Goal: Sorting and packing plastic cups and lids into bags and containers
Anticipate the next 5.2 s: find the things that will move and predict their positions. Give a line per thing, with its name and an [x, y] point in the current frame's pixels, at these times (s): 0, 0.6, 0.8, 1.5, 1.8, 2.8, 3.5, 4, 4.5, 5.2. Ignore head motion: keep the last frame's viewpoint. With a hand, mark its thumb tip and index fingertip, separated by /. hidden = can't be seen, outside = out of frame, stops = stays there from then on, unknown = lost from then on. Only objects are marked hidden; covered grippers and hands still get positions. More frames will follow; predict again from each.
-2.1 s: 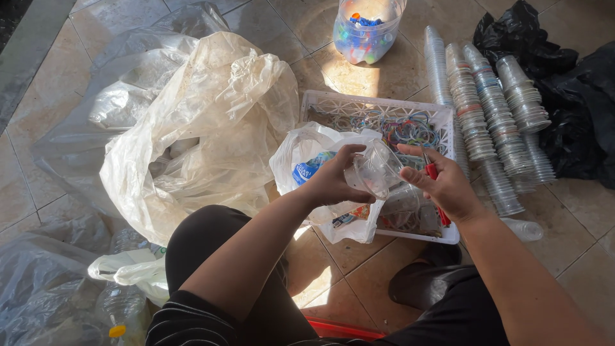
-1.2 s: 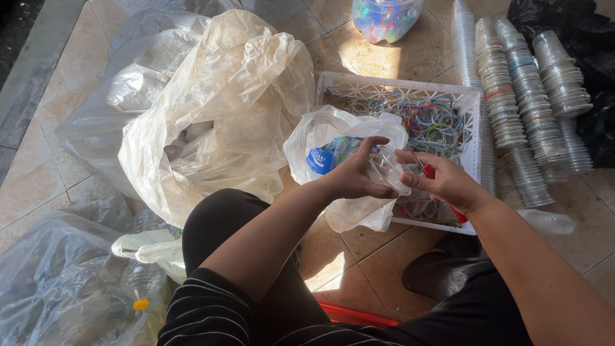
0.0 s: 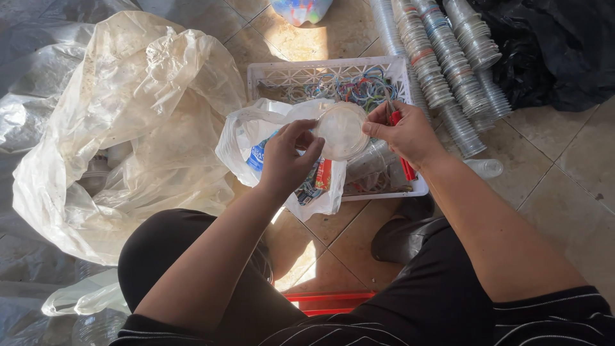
red utility knife: [402, 142] [487, 158] [450, 162] [412, 142] [410, 140] [391, 154] [390, 149] [476, 121] [359, 149] [470, 134]
clear plastic cup: [342, 132] [431, 151] [426, 186] [397, 169] [397, 169] [397, 169] [397, 169] [397, 169] hidden hidden
tall clear plastic cup: [373, 159] [373, 159] [373, 159] [373, 159] [382, 148] [387, 153] [384, 160] [419, 104] [321, 131] [434, 134]
short stack of clear cups: [357, 168] [357, 168] [357, 168] [357, 168] [357, 168] [368, 166] [371, 171] hidden hidden hidden
left hand: [320, 140]/[315, 123] [337, 149]/[328, 128] [334, 155]/[330, 136] [325, 160]/[326, 146] [325, 159]/[327, 144] [395, 185]/[372, 140] [384, 188]/[368, 151] [405, 175]/[377, 125] [345, 167]/[311, 118] [388, 160]/[386, 140]
right hand: [363, 129]/[372, 124] [451, 146]/[457, 140] [438, 179]/[444, 173] [405, 152]/[407, 150] [402, 149]/[403, 149] [380, 163]/[384, 166] [383, 161]/[388, 162] [444, 117]/[446, 115] [333, 159]/[332, 154] [441, 131]/[444, 130]

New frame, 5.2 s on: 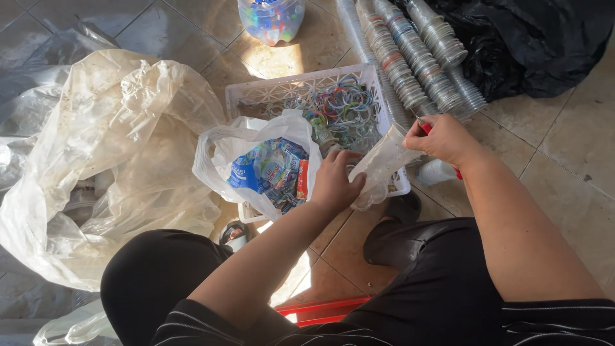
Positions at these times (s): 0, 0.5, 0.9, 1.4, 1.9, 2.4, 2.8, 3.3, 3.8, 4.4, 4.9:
red utility knife: [437, 144] [468, 135] [468, 135] [443, 137] [436, 148] [423, 158] [420, 159] [420, 157] [415, 158] [416, 158] [419, 165]
tall clear plastic cup: [386, 161] [421, 116] [433, 101] [401, 121] [383, 119] [383, 126] [380, 128] [379, 131] [378, 135] [381, 134] [386, 137]
left hand: [362, 177]/[359, 156] [373, 180]/[375, 176] [368, 172]/[370, 168] [349, 134]/[348, 134] [343, 131]/[345, 130] [339, 116]/[351, 127] [351, 122]/[348, 128] [352, 124]/[350, 131] [358, 128]/[348, 131] [357, 134]/[349, 131] [359, 122]/[352, 132]
right hand: [409, 144]/[412, 142] [444, 115]/[448, 116] [452, 107]/[452, 112] [422, 117]/[424, 124] [411, 102]/[414, 110] [402, 114]/[398, 129] [398, 119]/[397, 131] [392, 126]/[395, 134] [387, 130]/[392, 136] [385, 130]/[391, 135] [395, 121]/[399, 135]

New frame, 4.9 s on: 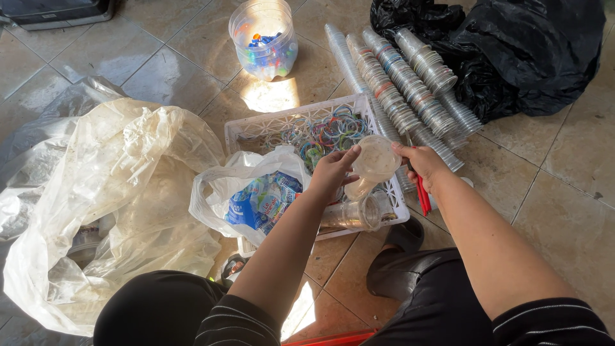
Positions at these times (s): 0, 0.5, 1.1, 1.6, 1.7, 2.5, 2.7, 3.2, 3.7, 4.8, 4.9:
red utility knife: [421, 185] [422, 188] [426, 180] [434, 175] [435, 175] [386, 195] [376, 208] [372, 208] [399, 171] [386, 180] [383, 179]
tall clear plastic cup: [373, 165] [373, 164] [379, 156] [386, 182] [393, 188] [394, 199] stops
tall clear plastic cup: hidden hidden hidden hidden hidden [369, 209] [360, 210] [360, 209] [383, 200] [310, 180] [306, 179]
left hand: [358, 146]/[352, 155] [360, 142]/[351, 152] [366, 151]/[359, 146] [382, 184]/[377, 175] [386, 193]/[382, 181] [369, 231]/[353, 204] [374, 235]/[357, 206] [371, 229]/[362, 202] [374, 228]/[361, 201] [276, 201]/[258, 183] [273, 202]/[255, 180]
right hand: [394, 143]/[400, 156] [396, 141]/[401, 157] [400, 144]/[405, 150] [412, 138]/[415, 145] [412, 139]/[416, 145] [377, 206]/[385, 209] [372, 214]/[377, 217] [368, 217]/[375, 218] [392, 185]/[399, 185] [352, 162]/[355, 162] [349, 160]/[350, 159]

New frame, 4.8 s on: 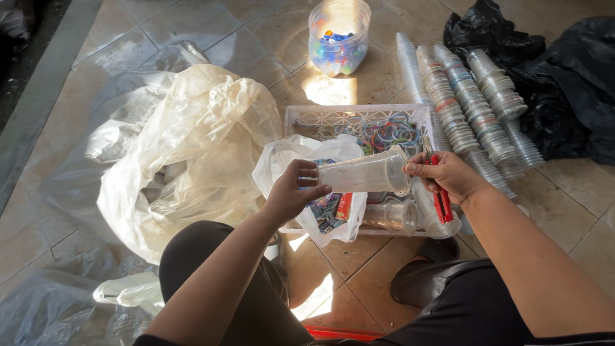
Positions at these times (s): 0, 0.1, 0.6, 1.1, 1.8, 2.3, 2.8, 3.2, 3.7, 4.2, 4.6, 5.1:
red utility knife: [439, 189] [436, 188] [424, 192] [416, 199] [394, 200] [360, 179] [355, 188] [364, 168] [338, 195] [352, 181] [389, 205] [377, 204]
tall clear plastic cup: [365, 174] [361, 173] [355, 175] [347, 160] [335, 162] [314, 182] [310, 188] [326, 177] [318, 194] [322, 216] [315, 216] [312, 220]
left hand: [332, 187]/[315, 167] [329, 186]/[312, 164] [323, 185]/[313, 167] [315, 172]/[303, 170] [310, 178]/[292, 172] [289, 190]/[272, 188] [283, 190]/[269, 190] [311, 200]/[287, 193] [314, 191]/[317, 163] [322, 197]/[317, 195] [312, 194]/[306, 192] [313, 199]/[306, 197]
right hand: [409, 166]/[411, 167] [406, 163]/[407, 163] [400, 166]/[400, 168] [405, 160]/[398, 150] [382, 157]/[375, 149] [355, 179]/[351, 167] [352, 188]/[347, 175] [364, 170]/[362, 161] [338, 199]/[330, 186] [346, 182]/[341, 172] [369, 170]/[363, 177] [364, 184]/[360, 182]

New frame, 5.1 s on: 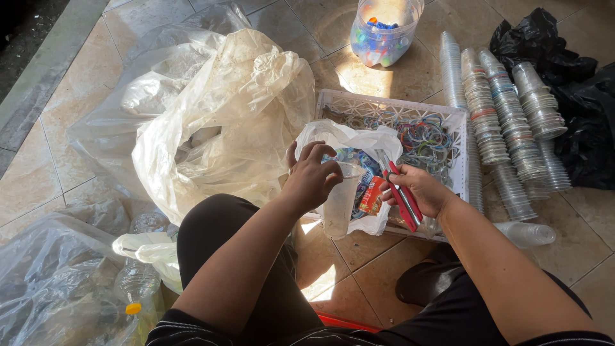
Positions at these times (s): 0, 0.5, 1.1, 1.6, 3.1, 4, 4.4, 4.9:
red utility knife: [401, 195] [395, 185] [373, 191] [376, 183] [403, 196] [401, 196] [401, 199] [387, 178]
left hand: [343, 179]/[337, 177] [340, 177]/[337, 174] [338, 174]/[340, 173] [340, 176]/[342, 174] [334, 162]/[333, 163] [331, 160]/[332, 162] [330, 159]/[331, 161] [333, 167]/[333, 153]
right hand: [391, 174]/[386, 172] [387, 173]/[381, 168] [368, 191]/[365, 165] [372, 186]/[362, 170] [387, 172]/[378, 160] [395, 169]/[378, 156] [392, 171]/[376, 157] [385, 178]/[373, 163]

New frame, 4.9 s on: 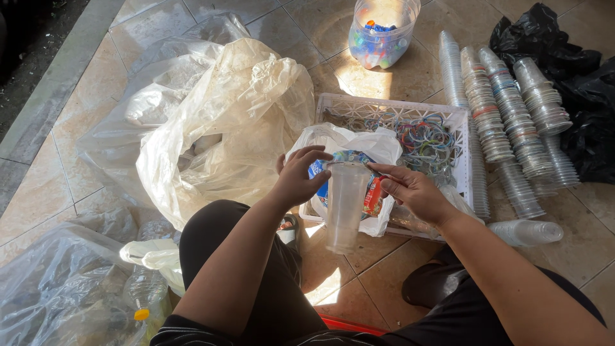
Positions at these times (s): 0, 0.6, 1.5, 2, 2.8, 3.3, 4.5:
red utility knife: [386, 180] [376, 182] [407, 201] [388, 181] [420, 198] [423, 189] [366, 174]
tall clear plastic cup: [346, 208] [348, 196] [352, 213] [349, 211] [362, 160] [357, 144] [343, 125]
left hand: [332, 171]/[331, 157] [352, 182]/[344, 179] [341, 176]/[336, 175] [340, 178]/[337, 176] [319, 148]/[320, 154] [315, 141]/[317, 149] [329, 151]/[332, 159]
right hand: [384, 180]/[372, 165] [373, 186]/[362, 171] [384, 185]/[370, 164] [380, 181]/[366, 166] [396, 171]/[395, 175] [396, 170]/[398, 165] [358, 176]/[354, 158]

